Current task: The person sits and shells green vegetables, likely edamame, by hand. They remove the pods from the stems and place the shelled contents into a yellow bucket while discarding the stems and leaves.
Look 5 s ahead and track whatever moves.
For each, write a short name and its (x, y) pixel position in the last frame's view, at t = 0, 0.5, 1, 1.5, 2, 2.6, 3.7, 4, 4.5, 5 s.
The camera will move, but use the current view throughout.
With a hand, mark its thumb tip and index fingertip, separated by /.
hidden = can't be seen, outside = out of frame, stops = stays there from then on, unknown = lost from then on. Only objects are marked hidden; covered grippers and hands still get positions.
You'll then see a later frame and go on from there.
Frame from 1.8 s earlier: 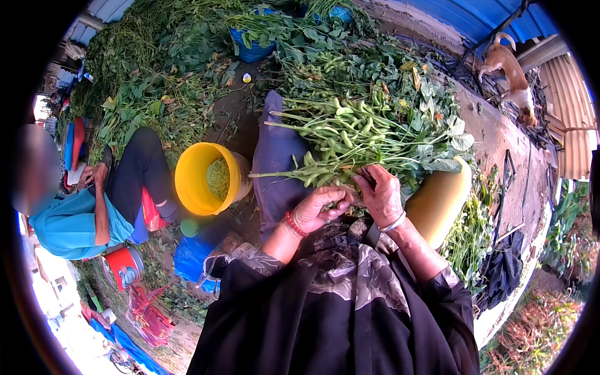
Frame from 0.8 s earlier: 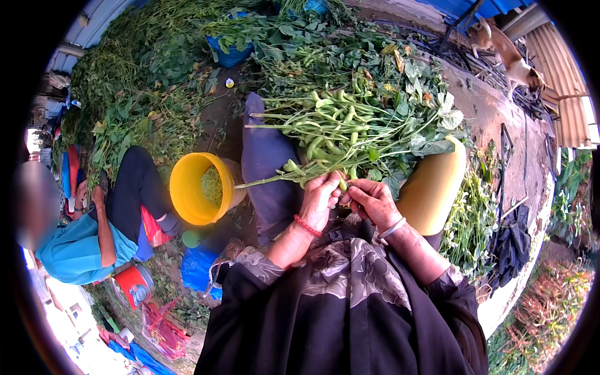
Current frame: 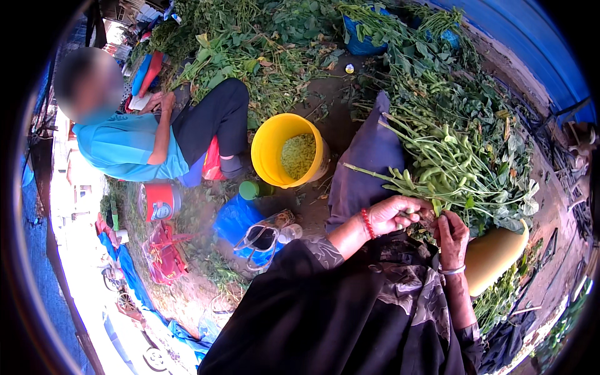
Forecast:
leafy edamame stalk with pods: (434, 192) (430, 200) (422, 198) (424, 198) (428, 199) (432, 204) (440, 215) stops
left hand: (417, 205)/(428, 205) (263, 125)/(268, 124) (284, 129)/(290, 130) (415, 203)/(421, 209) (426, 205)/(426, 206) (435, 226)/(436, 216) (442, 239)/(431, 224) (440, 242)/(428, 227) (440, 239)/(430, 227) (441, 241)/(432, 232)
right hand: (442, 217)/(439, 213) (428, 227)/(425, 231) (400, 209)/(400, 217) (425, 212)/(414, 224) (426, 229)/(427, 219) (436, 233)/(428, 225) stops

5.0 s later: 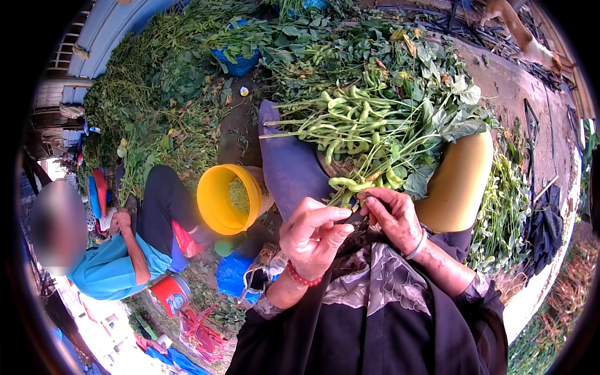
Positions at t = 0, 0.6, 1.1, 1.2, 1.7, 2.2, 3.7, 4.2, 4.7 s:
leafy edamame stalk with pods: (366, 183) (365, 183) (362, 187) (363, 185) (362, 178) (348, 176) (345, 176) (345, 180) (337, 180)
left hand: (355, 222)/(341, 218) (333, 221)/(322, 214) (337, 222)/(343, 216) (343, 215)/(349, 210) (351, 198)/(359, 205) (343, 189)/(346, 189) (336, 187)/(343, 192) (347, 194)/(352, 195) (339, 203)/(342, 204)
right hand: (369, 200)/(360, 198) (371, 199)/(363, 196) (361, 209)/(363, 201) (359, 209)/(366, 204) (364, 197)/(366, 196) (339, 196)/(332, 179) (357, 206)/(350, 199) (359, 204)/(355, 209) (311, 195)/(306, 188)

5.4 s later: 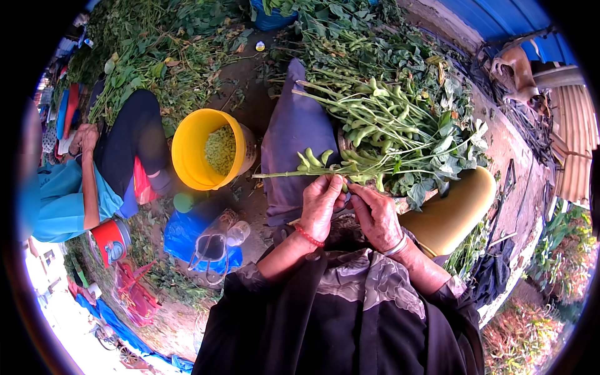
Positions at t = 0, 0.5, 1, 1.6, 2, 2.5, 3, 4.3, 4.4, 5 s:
leafy edamame stalk with pods: (354, 170) (351, 172) (355, 170) (366, 177) (372, 182) (368, 173) (374, 182) stops
left hand: (339, 177)/(344, 182) (347, 183)/(344, 189) (332, 180)/(342, 180) (367, 189)/(378, 197) (375, 198)/(379, 202) (373, 202)/(369, 200) (385, 199)/(391, 202) (388, 204)/(383, 208) (387, 203)/(384, 208) (382, 217)/(378, 228)
right hand: (355, 200)/(353, 187) (352, 198)/(343, 196) (357, 156)/(362, 150) (393, 196)/(395, 195) (381, 215)/(385, 212) (376, 192)/(377, 185) (395, 202)/(391, 208) (389, 214)/(380, 214) (389, 214)/(380, 216) (382, 176)/(382, 163)

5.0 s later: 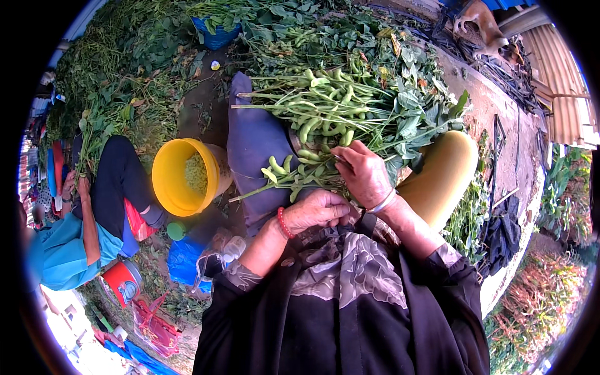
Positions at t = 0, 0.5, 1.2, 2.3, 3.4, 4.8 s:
left hand: (350, 207)/(351, 218) (348, 181)/(353, 186) (333, 165)/(341, 173) (344, 175)/(344, 179) (345, 168)/(353, 167) (345, 174)/(352, 181)
right hand: (343, 164)/(339, 152) (357, 175)/(357, 166) (350, 190)/(346, 180) (351, 186)/(341, 184) (361, 180)/(364, 178) (357, 190)/(349, 190)

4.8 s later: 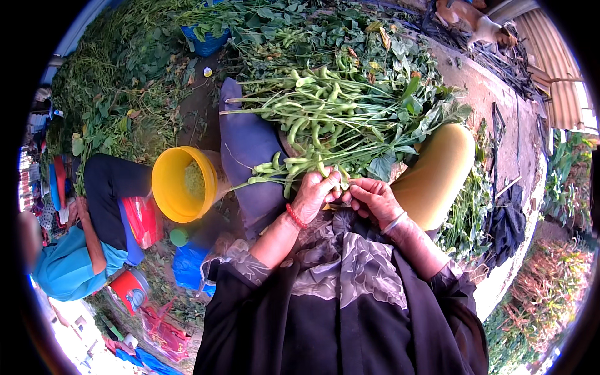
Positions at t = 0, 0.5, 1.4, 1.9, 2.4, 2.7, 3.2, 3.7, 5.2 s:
left hand: (337, 173)/(345, 180) (336, 181)/(343, 182) (334, 170)/(340, 176) (332, 172)/(338, 180) (332, 178)/(338, 183) (331, 174)/(338, 177) (327, 178)/(332, 177) (323, 177)/(329, 176) (331, 171)/(337, 177)
right hand: (351, 188)/(343, 188) (315, 140)/(323, 131) (350, 195)/(344, 184) (347, 195)/(338, 190) (345, 193)/(338, 194) (340, 197)/(343, 187) (316, 183)/(314, 176) (333, 172)/(334, 165) (346, 183)/(340, 180)

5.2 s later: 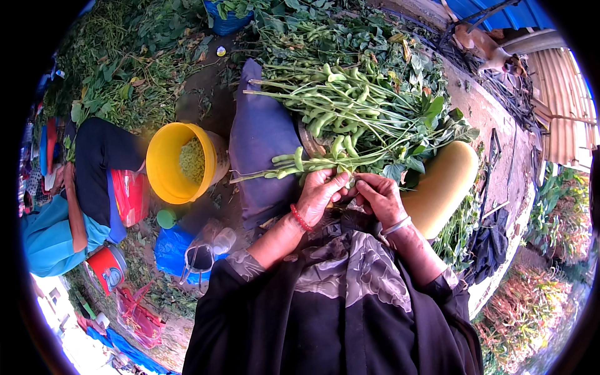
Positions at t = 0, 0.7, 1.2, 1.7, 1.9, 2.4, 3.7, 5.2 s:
left hand: (346, 170)/(350, 177) (340, 175)/(348, 170) (336, 187)/(339, 186) (334, 169)/(340, 171) (341, 167)/(347, 172) (342, 167)/(345, 171) (337, 169)/(342, 172) (344, 172)/(346, 178)
right hand: (358, 184)/(351, 180) (354, 178)/(352, 163) (328, 171)/(325, 160) (344, 169)/(343, 159) (354, 178)/(356, 174) (354, 189)/(349, 181) (349, 176)/(350, 177) (354, 190)/(345, 186)

